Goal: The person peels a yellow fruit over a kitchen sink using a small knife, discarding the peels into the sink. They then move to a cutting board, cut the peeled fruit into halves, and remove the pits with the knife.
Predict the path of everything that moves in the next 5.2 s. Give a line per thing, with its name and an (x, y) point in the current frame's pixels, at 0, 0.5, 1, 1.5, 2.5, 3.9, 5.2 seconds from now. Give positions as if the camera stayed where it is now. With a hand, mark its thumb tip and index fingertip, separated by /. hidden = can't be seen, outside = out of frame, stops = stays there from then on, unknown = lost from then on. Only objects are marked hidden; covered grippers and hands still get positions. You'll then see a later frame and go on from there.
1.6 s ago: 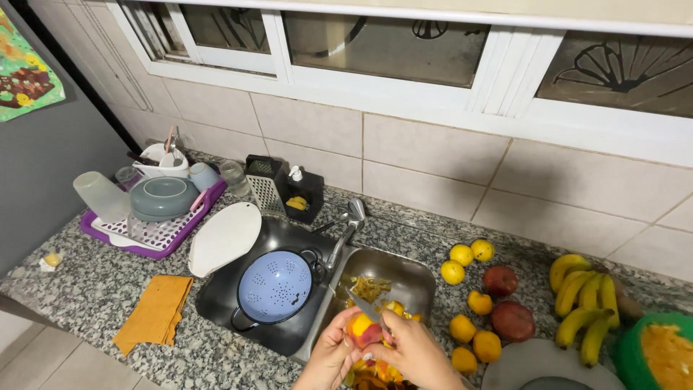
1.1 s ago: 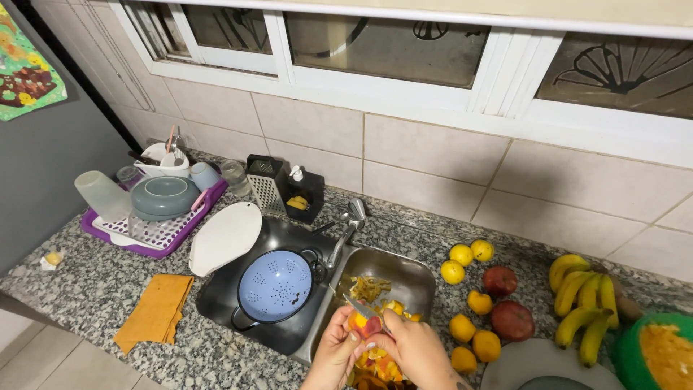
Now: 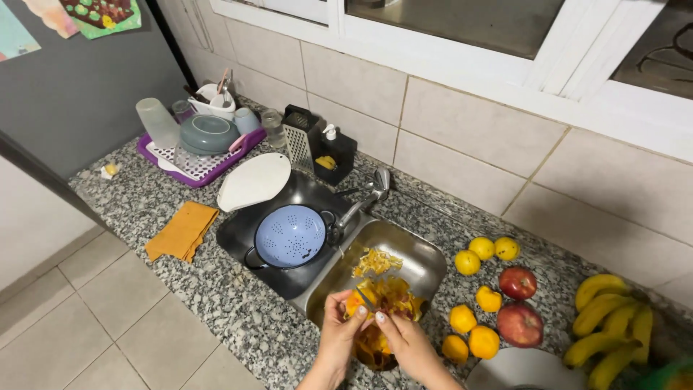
small knife with pale handle: (369, 303) (383, 304) (381, 300) (374, 297) (369, 297) (371, 298) (376, 297)
yellow peach: (358, 309) (371, 319) (373, 317) (375, 309) (372, 305) (371, 310) (372, 314)
left hand: (366, 309)/(354, 294) (356, 319)/(374, 299) (358, 316)/(379, 303) (362, 309)/(377, 305) (366, 305)/(370, 301) (366, 310)/(375, 303) (377, 325)/(372, 299)
right hand: (381, 313)/(376, 326) (375, 333)/(388, 326) (376, 330)/(392, 328) (382, 321)/(394, 316) (379, 315)/(392, 308) (380, 320)/(395, 311) (372, 336)/(394, 317)

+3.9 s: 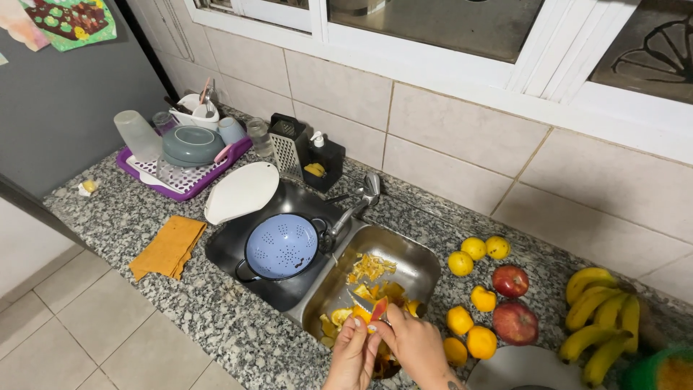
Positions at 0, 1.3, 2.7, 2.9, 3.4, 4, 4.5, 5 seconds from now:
left hand: (361, 318)/(370, 309) (374, 332)/(367, 306) (367, 332)/(368, 300) (366, 328)/(367, 298) (371, 321)/(365, 294) (365, 335)/(373, 300) (364, 337)/(370, 305) (366, 324)/(370, 301)
right hand: (376, 326)/(390, 316) (369, 343)/(389, 322) (371, 345)/(390, 325) (373, 340)/(398, 326) (377, 329)/(400, 328) (376, 339)/(385, 329) (377, 341)/(377, 322) (379, 329)/(390, 327)

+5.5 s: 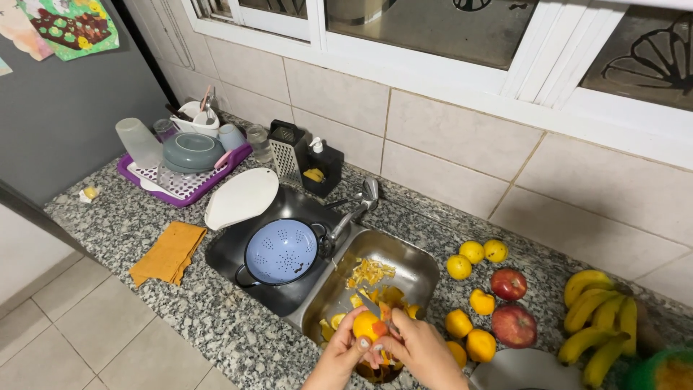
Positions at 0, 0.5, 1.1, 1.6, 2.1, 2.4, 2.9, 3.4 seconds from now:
small knife with pale handle: (372, 308) (371, 311) (383, 314) (377, 307) (375, 310) (375, 308) (366, 314) (391, 346)
yellow peach: (369, 327) (371, 325) (365, 323) (373, 333) (370, 335) (371, 332) (368, 324) (343, 327)
left hand: (369, 339)/(370, 309) (370, 337)/(371, 310) (363, 325)/(368, 313) (362, 332)/(375, 311) (364, 340)/(373, 314) (370, 339)/(373, 313) (368, 329)/(360, 307) (336, 325)/(345, 310)
right hand: (377, 341)/(391, 330) (378, 337)/(393, 328) (388, 317)/(388, 345) (379, 336)/(386, 325) (374, 341)/(379, 322) (377, 337)/(381, 324) (379, 330)/(382, 325) (392, 309)/(379, 341)

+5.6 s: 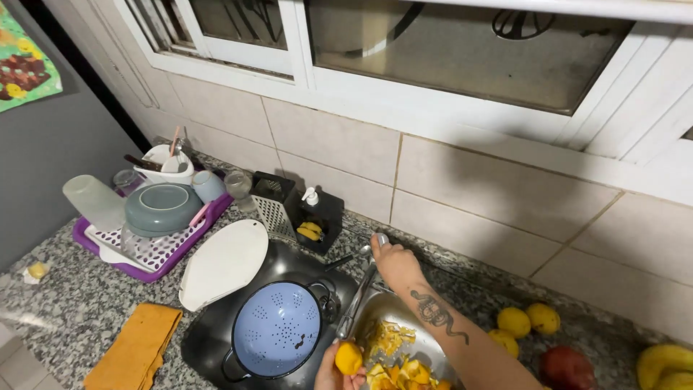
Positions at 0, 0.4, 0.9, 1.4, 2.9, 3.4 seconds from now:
yellow peach: (349, 358) (351, 350) (348, 351) (340, 379) outside outside
peeled peach: hidden hidden hidden (433, 384) outside (350, 364)
left hand: (338, 341)/(355, 345) (349, 329)/(353, 333) (346, 324)/(348, 332) (351, 344)/(351, 355) outside (349, 350)/(352, 361)

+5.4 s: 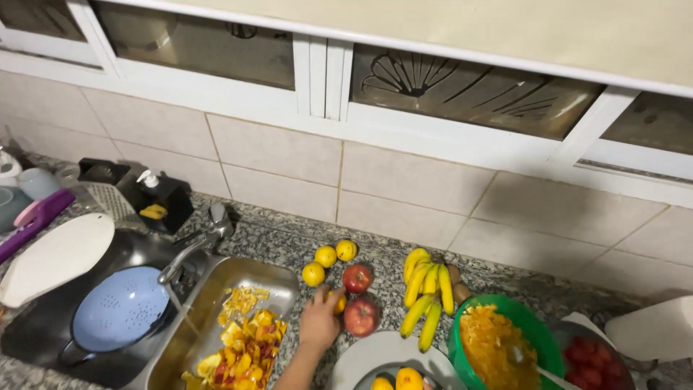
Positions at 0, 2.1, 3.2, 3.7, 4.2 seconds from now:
small knife with pale handle: hidden hidden outside (282, 355) (202, 314)
small peeled peach: (338, 302) outside hidden hidden hidden
left hand: (333, 322)/(343, 294) outside outside (216, 235)/(216, 210) (203, 228)/(187, 200)

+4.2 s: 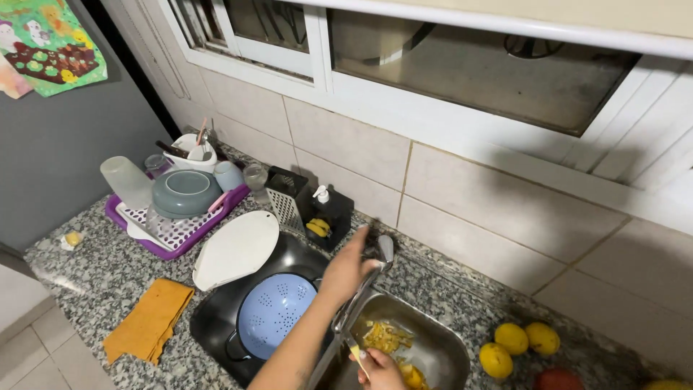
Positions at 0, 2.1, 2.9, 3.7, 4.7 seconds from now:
small knife with pale handle: (355, 351) hidden outside outside outside
left hand: (380, 265)/(366, 226) outside outside outside outside
right hand: (363, 351)/(351, 356) outside outside outside outside

